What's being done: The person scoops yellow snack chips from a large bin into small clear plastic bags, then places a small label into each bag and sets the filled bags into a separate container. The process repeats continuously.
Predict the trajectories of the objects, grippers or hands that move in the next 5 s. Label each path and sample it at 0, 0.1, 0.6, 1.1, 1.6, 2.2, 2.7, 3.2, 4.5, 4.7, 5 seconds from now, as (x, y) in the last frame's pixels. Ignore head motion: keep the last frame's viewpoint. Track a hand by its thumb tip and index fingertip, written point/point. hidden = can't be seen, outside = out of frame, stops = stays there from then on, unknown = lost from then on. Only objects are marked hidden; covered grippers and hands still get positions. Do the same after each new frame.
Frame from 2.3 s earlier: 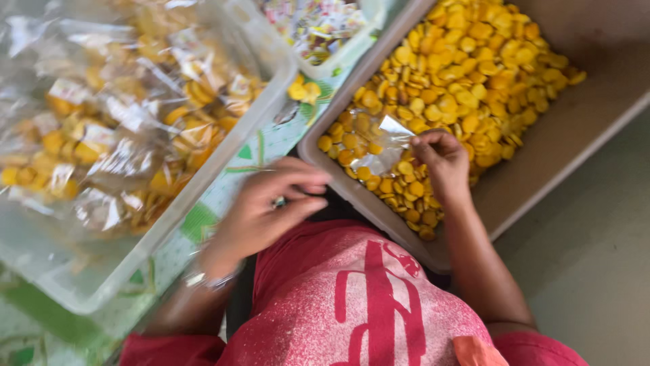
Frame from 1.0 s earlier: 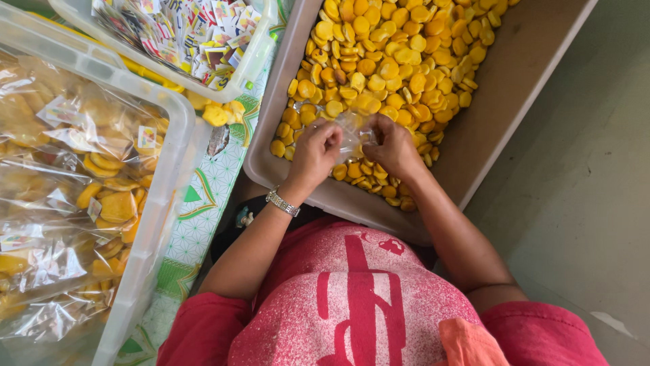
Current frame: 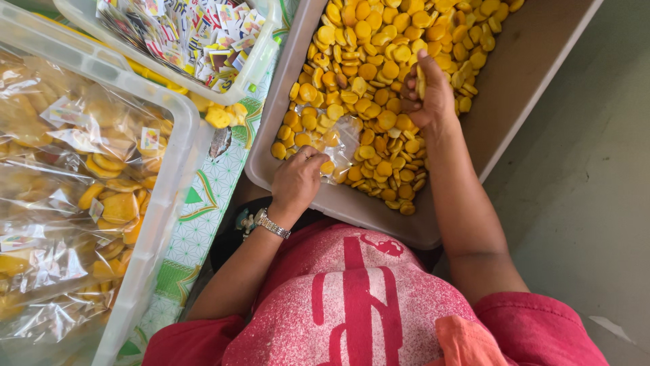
small clear plastic bag: (339, 145) (339, 145) (339, 146) (337, 144) (339, 153) (343, 141) (345, 144) (343, 146) (358, 140) (358, 141) (364, 146)
handful of yellow chips: (419, 81) (411, 83) (361, 83) (367, 84) (372, 131) (350, 146) hidden hidden hidden hidden hidden
handful of yellow chips: hidden hidden hidden hidden hidden hidden (396, 58) (400, 58) (376, 143) (371, 141) (366, 149)
left hand: (316, 165)/(327, 158) (317, 165)/(327, 158) (316, 165)/(326, 159) (310, 165)/(322, 153) (322, 148)/(328, 137) (327, 150)/(337, 128) (330, 162)/(340, 138) (327, 159)/(337, 137) (348, 144)/(359, 116) (346, 144)/(356, 120) (353, 149)/(364, 123)
right hand: (426, 50)/(418, 70) (409, 59)/(409, 68) (353, 95)/(364, 60) (361, 94)/(364, 71) (392, 99)/(359, 110) (369, 130)/(346, 127) (382, 68)/(395, 38) (396, 53)/(398, 46) (395, 119)/(367, 115) (399, 124)/(369, 121) (371, 151)/(362, 131)

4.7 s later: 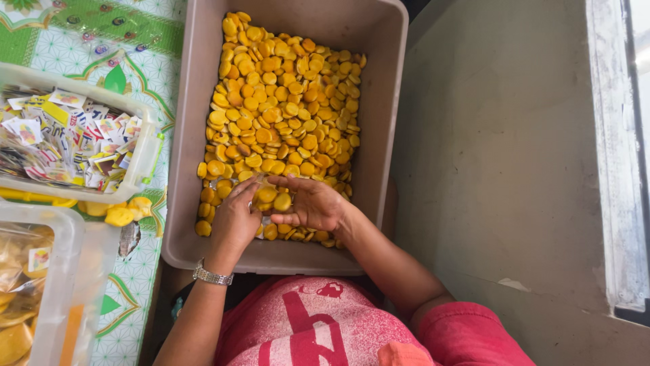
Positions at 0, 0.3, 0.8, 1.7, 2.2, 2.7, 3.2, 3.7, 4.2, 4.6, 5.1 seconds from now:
small clear plastic bag: (264, 200) (269, 204) (264, 207) (244, 212) (249, 211) (257, 199) (245, 202) (241, 203) (247, 196) (243, 205) (242, 206)
small printed paper label: hidden hidden hidden hidden hidden hidden (115, 143) (102, 137) (228, 167) (239, 186) (243, 188)
left hand: (253, 207)/(256, 183) (260, 210)/(262, 184) (282, 222)/(252, 175) (264, 231)/(264, 201) (267, 226)/(264, 198) (264, 217)/(249, 187) (255, 224)/(246, 192) (252, 225)/(243, 193) (257, 228)/(242, 191) stops
right hand: (290, 176)/(266, 181) (274, 206)/(263, 191) (264, 211)/(259, 204) (243, 227)/(242, 212) (250, 219)/(249, 211) (94, 155)/(87, 153) (98, 141)/(97, 139) (100, 148)/(97, 141) (217, 173)/(215, 167) (233, 190)/(231, 181) (239, 189)/(238, 182)

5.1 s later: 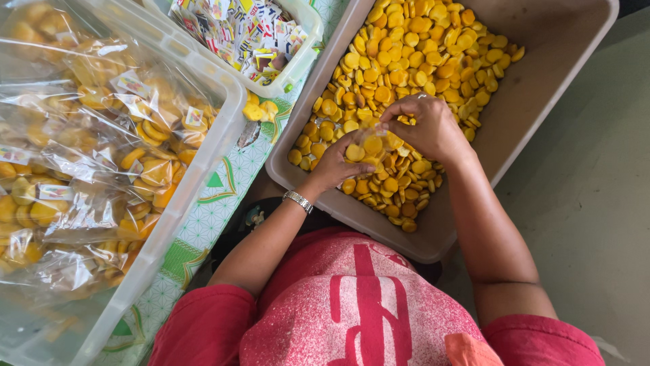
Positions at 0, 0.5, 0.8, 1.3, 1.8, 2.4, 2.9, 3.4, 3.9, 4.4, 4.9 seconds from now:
small clear plastic bag: (369, 145) (371, 149) (366, 151) (124, 190) (139, 131) (170, 132) stops
small clear plastic bag: hidden hidden hidden (336, 162) (334, 163) (358, 140) (356, 136) (362, 154) (358, 152) stops
small printed paper label: (378, 129) (318, 147) (267, 163) (128, 206) (159, 152) (177, 152) stops
handful of yellow chips: hidden hidden hidden hidden hidden hidden hidden hidden (443, 113) (445, 120) (450, 129)
left hand: (374, 170)/(371, 132) (374, 172)/(370, 133) (370, 174)/(371, 142) (85, 193)/(78, 183) (141, 140)/(121, 122) (361, 156)/(357, 146) (360, 159)/(347, 147) (360, 168)/(356, 155) (344, 162)/(348, 152) (337, 162)/(344, 155) (335, 162)/(344, 155)
right hand: (387, 125)/(389, 118) (388, 139)/(385, 131) (389, 115)/(383, 116) (350, 163)/(341, 147) (347, 158)/(347, 158) (369, 145)/(372, 146) (355, 158)/(357, 158) (365, 158)/(368, 147) (427, 111)/(457, 101) (463, 99)/(446, 95) (491, 109)/(450, 93)

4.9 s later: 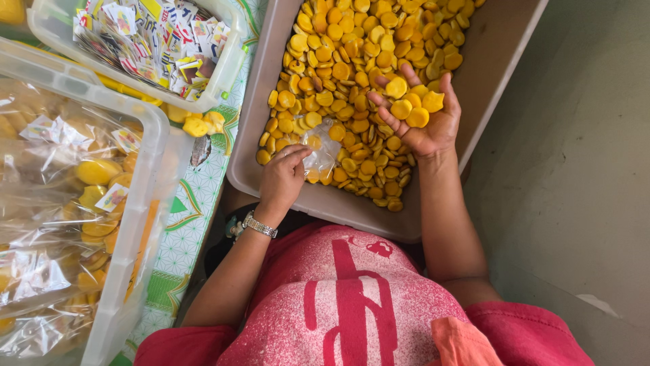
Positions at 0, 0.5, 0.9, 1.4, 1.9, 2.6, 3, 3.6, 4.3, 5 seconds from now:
small clear plastic bag: (320, 147) (320, 148) (320, 147) (320, 147) (325, 143) (322, 130) (308, 120) (290, 113) (295, 137) (310, 142)
handful of yellow chips: (412, 103) (410, 105) (411, 105) (407, 108) (336, 145) (327, 134) hidden hidden hidden hidden
handful of yellow chips: hidden hidden hidden hidden hidden hidden hidden (355, 131) (333, 128) (327, 147)
left hand: (301, 159)/(309, 150) (300, 159)/(308, 151) (300, 159)/(309, 151) (299, 161)/(310, 147) (316, 159)/(319, 134) (322, 140)/(319, 126) (316, 120)/(310, 125) (286, 123)/(288, 102) (279, 144)/(285, 122) (302, 153)/(311, 124)
right hand: (451, 74)/(405, 63) (442, 79)/(406, 76) (432, 82)/(411, 74) (424, 86)/(400, 79) (354, 129)/(328, 127) (355, 137)/(348, 130) (317, 167)/(324, 141) (356, 127)/(353, 119) (330, 142)/(328, 124) (336, 123)/(314, 125)

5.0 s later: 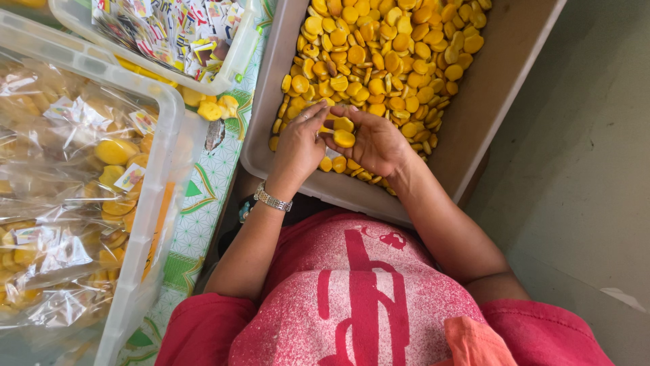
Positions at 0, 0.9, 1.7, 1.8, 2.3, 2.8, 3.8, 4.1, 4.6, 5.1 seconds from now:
small clear plastic bag: (325, 127) (336, 130) (336, 128) (337, 129) (338, 128) (338, 125) (305, 113) (292, 115) (286, 107) (281, 102)
handful of yellow chips: hidden (408, 74) (429, 64) (431, 65) (409, 91) (341, 132) hidden hidden hidden hidden
left hand: (316, 138)/(326, 108) (314, 140)/(328, 117) (310, 143)/(323, 129) (306, 145)/(322, 119) (317, 136)/(326, 113) (323, 143)/(330, 113) (328, 147)/(317, 95) (322, 142)/(314, 95) (316, 136)/(302, 95) (307, 132)/(294, 90)
right hand: (352, 107)/(329, 110) (387, 76)/(409, 54) (465, 48)/(430, 37) (466, 48)/(430, 35) (437, 63)/(402, 64) (366, 119)/(349, 111) (312, 98)/(315, 85) (297, 107)/(295, 97) (217, 42)/(212, 15) (204, 16)/(202, 7)

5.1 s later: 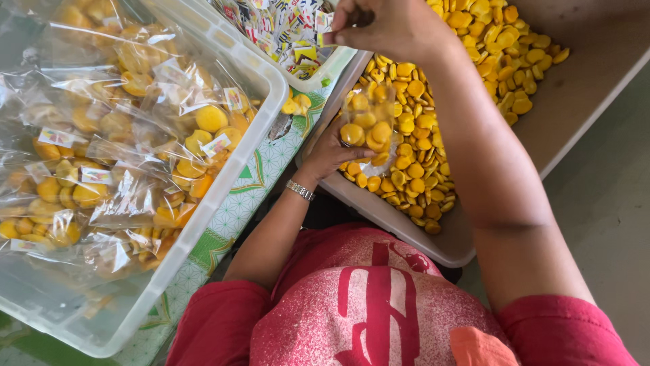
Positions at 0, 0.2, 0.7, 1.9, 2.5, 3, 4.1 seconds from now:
small clear plastic bag: (368, 122) (368, 124) (371, 148) (102, 169) stops
small clear plastic bag: (378, 164) (378, 164) hidden (366, 151) (365, 169) (390, 155) (408, 146)
small printed paper label: (328, 39) (366, 46) (363, 164) hidden hidden hidden hidden
left hand: (370, 154)/(367, 115) (371, 156)/(369, 115) (374, 155)/(376, 137) (36, 197)/outside (358, 163)/(356, 158) (372, 158)/(378, 158) (373, 146)/(386, 134)
right hand: (332, 36)/(332, 29) (378, 49)/(374, 43) (383, 130)/(376, 125) (394, 134)/(397, 136) (372, 176)/(375, 173) (399, 159)/(404, 157) (521, 106)/(510, 95)

